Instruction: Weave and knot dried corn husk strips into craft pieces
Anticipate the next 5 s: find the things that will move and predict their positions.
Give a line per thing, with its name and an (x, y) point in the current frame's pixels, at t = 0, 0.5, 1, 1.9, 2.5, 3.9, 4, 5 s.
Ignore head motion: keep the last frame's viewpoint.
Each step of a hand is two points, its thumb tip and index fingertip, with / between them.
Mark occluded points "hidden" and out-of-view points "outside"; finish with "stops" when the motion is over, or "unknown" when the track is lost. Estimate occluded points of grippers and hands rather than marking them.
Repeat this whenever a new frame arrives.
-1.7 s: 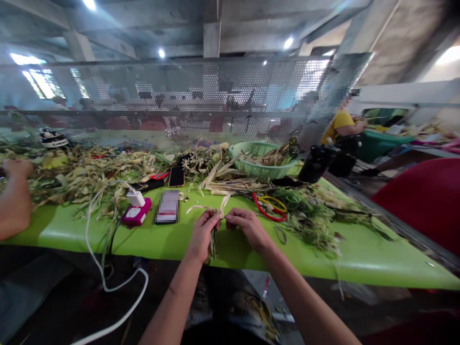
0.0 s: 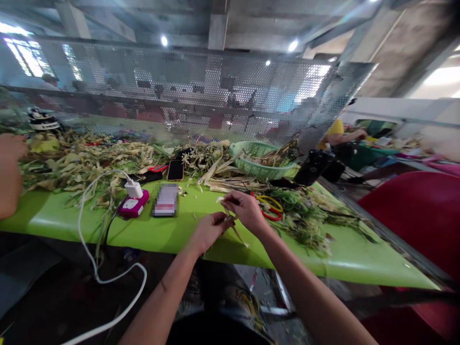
bundle of dried corn husk strips: (229, 218) (218, 210) (215, 207) (215, 209) (221, 212) (224, 215) (223, 215) (218, 211)
left hand: (236, 221)/(233, 225) (220, 206)/(222, 203) (219, 207)/(218, 202) (220, 206)/(218, 205) (224, 209)/(222, 208) (222, 210)/(223, 212) (222, 210)/(222, 212) (217, 206)/(217, 207)
right hand: (223, 202)/(223, 203) (228, 210)/(228, 208) (222, 216)/(225, 217) (224, 221)/(224, 229) (233, 213)/(234, 221) (230, 204)/(229, 208) (228, 206)/(227, 209) (217, 219)/(224, 220)

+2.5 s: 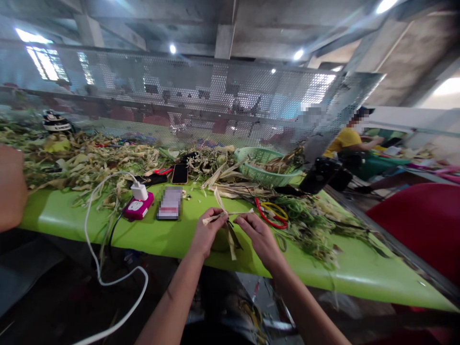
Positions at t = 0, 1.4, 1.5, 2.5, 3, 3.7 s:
right hand: (237, 220)/(238, 227) (235, 210)/(233, 214) (232, 212)/(231, 215) (221, 224)/(228, 226) (226, 216)/(231, 221) (228, 213)/(225, 210)

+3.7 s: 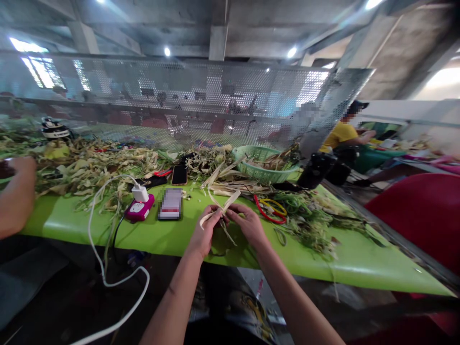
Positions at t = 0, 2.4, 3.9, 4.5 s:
bundle of dried corn husk strips: (222, 214) (232, 219) stops
left hand: (222, 210)/(222, 210) (238, 220)/(239, 226) (226, 210)/(228, 220) (236, 218)/(235, 229)

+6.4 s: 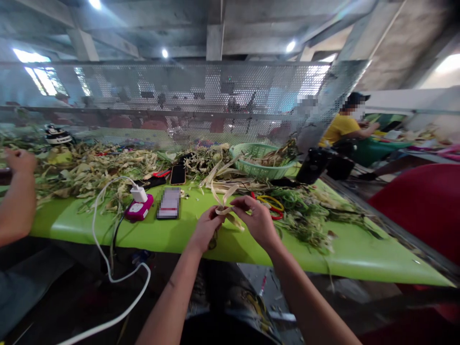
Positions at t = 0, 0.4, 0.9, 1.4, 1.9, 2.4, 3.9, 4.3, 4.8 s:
left hand: (228, 214)/(228, 210) (222, 208)/(224, 212) (217, 205)/(218, 210) (226, 209)/(226, 218) (237, 216)/(235, 220) (227, 210)/(225, 219) (223, 209)/(222, 216) (233, 219)/(236, 219) (234, 219)/(235, 222)
right hand: (234, 208)/(231, 205) (231, 210)/(229, 210) (229, 219)/(219, 213) (229, 214)/(228, 217) (233, 209)/(233, 212) (230, 212)/(231, 211) (229, 213)/(227, 212) (231, 211)/(230, 212) (229, 209)/(227, 213)

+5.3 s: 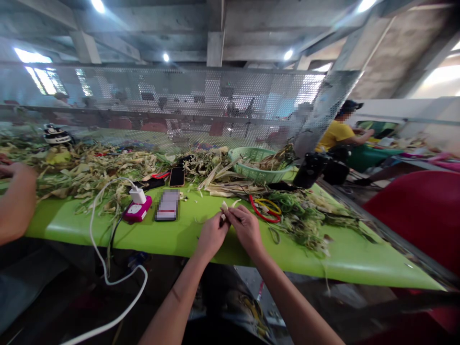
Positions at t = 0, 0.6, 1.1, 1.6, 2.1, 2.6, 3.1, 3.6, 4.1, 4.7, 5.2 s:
bundle of dried corn husk strips: (225, 213) (222, 212) (223, 215) (227, 216) (225, 222) (224, 221) (220, 224) (219, 217) (219, 215) (228, 217) (223, 221)
left hand: (229, 220)/(230, 222) (223, 215)/(224, 221) (227, 217)/(226, 223) (230, 221)/(224, 227) (231, 226)/(228, 229) (230, 226)/(231, 227) (227, 226)/(230, 228) (225, 219)/(226, 218) (221, 214)/(224, 215) (230, 219)/(230, 224) (230, 223)/(233, 222)
right hand: (226, 212)/(223, 213) (230, 210)/(227, 206) (230, 214)/(228, 214) (230, 218)/(231, 223) (229, 219)/(232, 224) (231, 221)/(222, 215) (224, 221)/(219, 222) (224, 224)/(221, 224) (225, 225)/(221, 223) (237, 210)/(237, 215) (227, 215)/(224, 210)

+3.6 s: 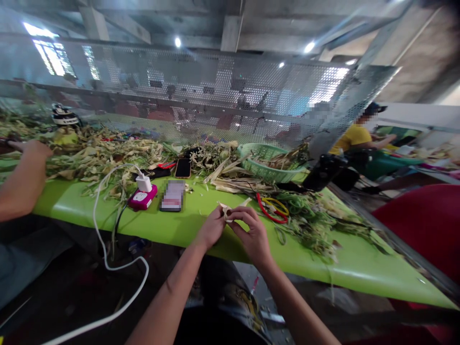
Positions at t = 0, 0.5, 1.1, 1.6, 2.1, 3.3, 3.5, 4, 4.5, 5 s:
bundle of dried corn husk strips: (226, 213) (227, 210) (236, 213) (230, 216) (239, 218) (220, 209) (220, 209) (231, 208) (237, 211) (233, 212)
left hand: (233, 215)/(233, 214) (229, 209)/(231, 211) (237, 215)/(237, 220) (237, 220)/(239, 219) (239, 223)/(245, 224) (224, 204)/(224, 207) (224, 204)/(223, 207) (231, 210)/(233, 211) (238, 214)/(242, 217) (239, 215)/(241, 219)
right hand: (231, 220)/(229, 220) (233, 221)/(228, 219) (246, 207)/(245, 212) (235, 211)/(232, 206) (238, 197)/(240, 203) (234, 210)/(235, 214) (239, 209)/(240, 214) (236, 203)/(234, 206) (241, 200)/(241, 208) (233, 204)/(233, 207)

